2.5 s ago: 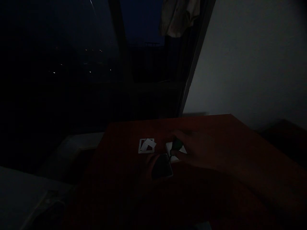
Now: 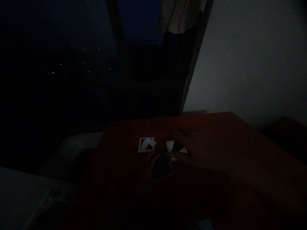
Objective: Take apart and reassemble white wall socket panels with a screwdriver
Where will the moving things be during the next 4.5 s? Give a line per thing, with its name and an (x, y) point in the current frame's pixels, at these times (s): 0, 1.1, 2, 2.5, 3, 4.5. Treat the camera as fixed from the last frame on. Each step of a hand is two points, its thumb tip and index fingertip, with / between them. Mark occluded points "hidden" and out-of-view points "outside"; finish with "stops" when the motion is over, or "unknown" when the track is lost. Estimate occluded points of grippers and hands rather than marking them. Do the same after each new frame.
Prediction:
green-handled screwdriver: hidden (189, 146) (196, 155) (189, 151) (173, 152) (151, 148)
dark square switch base: (162, 165) (166, 168) (165, 170) (161, 166) (161, 166) (160, 168)
left hand: (166, 176)/(161, 154) (166, 161)/(168, 161) (165, 161)/(165, 161) (122, 163)/(123, 162) (117, 166)/(119, 164) (156, 170)/(154, 162)

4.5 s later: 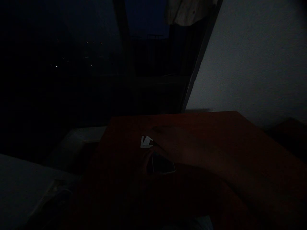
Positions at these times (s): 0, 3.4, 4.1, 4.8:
green-handled screwdriver: (154, 144) (160, 140) (160, 140) (162, 146)
right hand: (153, 148)/(143, 136) (157, 144)/(154, 136) (156, 144)/(155, 135) (164, 154)/(152, 139)

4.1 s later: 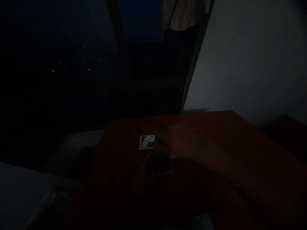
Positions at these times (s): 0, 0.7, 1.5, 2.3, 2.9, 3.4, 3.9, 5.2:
green-handled screwdriver: (157, 142) (159, 148) (159, 146) (187, 153) (185, 155) (184, 155) (184, 155) (173, 149)
left hand: (154, 164)/(153, 157) (155, 166)/(154, 158) (154, 165)/(153, 157) (153, 161)/(158, 164) (154, 162)/(155, 166) (156, 166)/(156, 168) unknown
right hand: (153, 145)/(153, 137) (161, 156)/(149, 141) (157, 151)/(150, 149) (194, 157)/(186, 149) (192, 158)/(184, 151) (190, 159)/(182, 152) (189, 159)/(182, 152) (175, 153)/(168, 146)

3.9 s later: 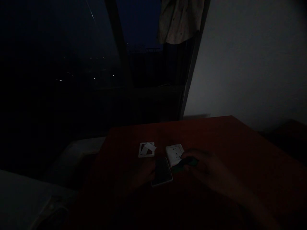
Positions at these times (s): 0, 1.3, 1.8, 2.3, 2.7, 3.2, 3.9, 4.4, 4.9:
green-handled screwdriver: (183, 164) (171, 157) (159, 165) (158, 162) (160, 158) (161, 156) (166, 152) (171, 152) (185, 157)
right hand: (189, 168)/(181, 160) (173, 161)/(166, 154) (160, 168)/(154, 162) (155, 166)/(151, 157) (155, 160)/(153, 154) (159, 158)/(153, 152) (165, 158)/(158, 149) (173, 154)/(166, 147) (188, 157)/(184, 152)

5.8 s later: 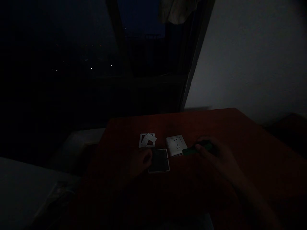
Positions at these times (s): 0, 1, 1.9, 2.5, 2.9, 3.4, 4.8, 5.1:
green-handled screwdriver: (194, 149) (173, 154) (181, 151) (183, 153) (177, 155) (169, 159) hidden hidden
dark square switch base: (159, 160) (161, 158) (168, 154) (169, 155) (163, 158) (158, 163) (161, 165) (161, 165)
white switch back cover: (160, 171) (159, 171) (157, 161) (155, 160) (119, 131) (116, 129) stops
white switch rocker: (152, 138) (152, 138) (152, 138) (152, 138) (152, 138) (152, 138) (154, 148) (153, 163)
left hand: (149, 158)/(151, 159) (152, 158)/(156, 157) (135, 165)/(138, 161) (157, 171)/(156, 150) (124, 136)/(117, 128) (121, 131)/(114, 126) (153, 153)/(156, 141) (151, 171)/(157, 155)
right hand: (198, 146)/(197, 142) (168, 159)/(165, 149) (174, 154)/(174, 148) (175, 154)/(175, 148) (170, 159)/(169, 151) (165, 163)/(163, 156) (170, 165)/(165, 160) (166, 162)/(163, 159)

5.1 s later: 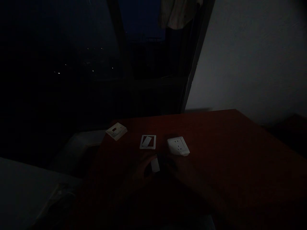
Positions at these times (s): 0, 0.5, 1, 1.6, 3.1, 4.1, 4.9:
white switch rocker: (147, 142) (147, 142) (147, 142) (147, 142) (156, 145) (162, 164) (162, 166)
left hand: (153, 173)/(158, 156) (150, 165)/(151, 151) (153, 164)/(153, 155) (153, 163)/(152, 156) (158, 148)/(157, 139) (156, 165)/(154, 154) (156, 165)/(156, 155)
right hand: (167, 164)/(164, 161) (162, 164)/(164, 156) (159, 161)/(163, 156) (159, 163)/(162, 155) (168, 157)/(164, 153) (165, 163)/(159, 155) (165, 164)/(159, 157)

